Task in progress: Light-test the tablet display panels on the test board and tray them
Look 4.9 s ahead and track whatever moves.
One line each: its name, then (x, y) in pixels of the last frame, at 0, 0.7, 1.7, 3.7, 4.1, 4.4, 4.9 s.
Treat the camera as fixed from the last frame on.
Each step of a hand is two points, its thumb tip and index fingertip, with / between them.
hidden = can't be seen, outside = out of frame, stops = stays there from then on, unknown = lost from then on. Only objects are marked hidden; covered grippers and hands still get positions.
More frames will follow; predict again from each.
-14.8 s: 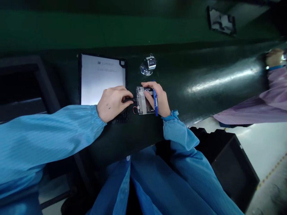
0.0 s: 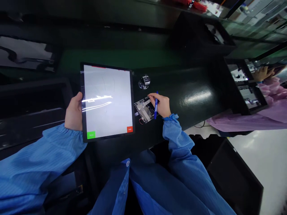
tablet display panel: (108, 102) (111, 133) (121, 124) hidden hidden (121, 134) (121, 132)
blue pen: (156, 106) (136, 124) (141, 110) (159, 102) (156, 104) (146, 108) (137, 105)
left hand: (82, 91)/(94, 92) (95, 134)/(117, 130) (122, 119)/(123, 113) unknown
right hand: (148, 97)/(146, 98) (136, 122)/(126, 122) (140, 110)/(141, 105) (157, 98)/(157, 97) (155, 100)/(154, 98) (144, 107)/(143, 103) (136, 107)/(138, 100)

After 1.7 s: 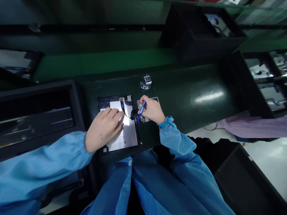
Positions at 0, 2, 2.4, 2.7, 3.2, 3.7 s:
tablet display panel: (118, 124) hidden hidden (119, 134) (121, 131) (116, 131)
blue pen: (142, 110) (160, 102) (157, 105) (146, 109) (138, 105) (148, 103)
right hand: (140, 111)/(141, 105) (158, 98)/(158, 97) (156, 100)/(155, 98) (145, 107)/(144, 103) (137, 107)/(139, 100) (146, 103)/(147, 99)

